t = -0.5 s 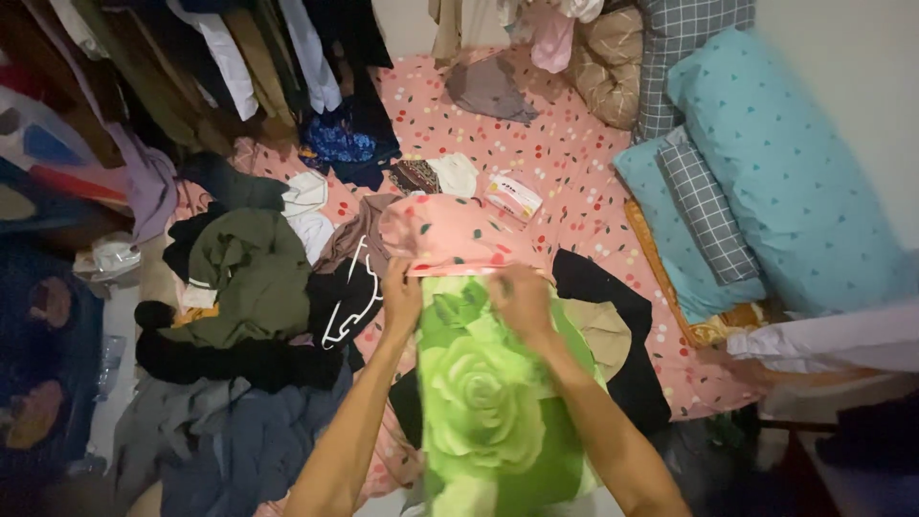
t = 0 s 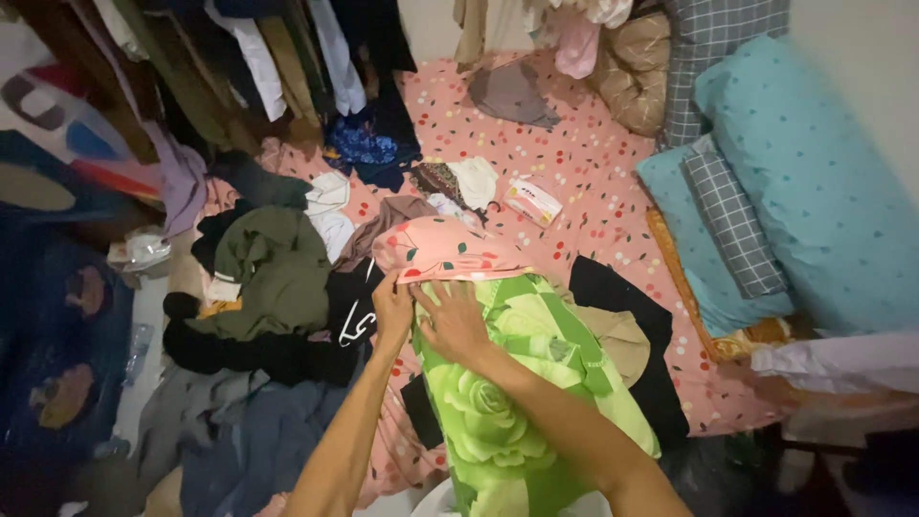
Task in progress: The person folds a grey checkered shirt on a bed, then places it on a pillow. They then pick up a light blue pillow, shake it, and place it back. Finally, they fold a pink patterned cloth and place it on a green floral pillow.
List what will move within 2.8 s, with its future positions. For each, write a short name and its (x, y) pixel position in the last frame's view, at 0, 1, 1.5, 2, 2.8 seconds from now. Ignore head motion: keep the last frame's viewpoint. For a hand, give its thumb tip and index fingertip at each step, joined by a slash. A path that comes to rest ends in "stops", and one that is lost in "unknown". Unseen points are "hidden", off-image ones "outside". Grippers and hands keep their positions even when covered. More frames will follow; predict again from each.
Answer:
pink patterned pillowcase: (448, 250) (435, 251) (423, 251) (418, 257) (436, 284)
green floral pillow: (524, 391) (510, 387) (506, 387) (505, 390) (517, 407)
left hand: (405, 277)/(416, 279) (427, 287)/(431, 291) (409, 291)/(405, 281) (412, 317)/(413, 317) (435, 331)/(419, 328)
right hand: (423, 317)/(413, 288) (450, 294)/(457, 290) (465, 265)/(465, 261) (469, 272)/(482, 277) (490, 301)/(498, 301)

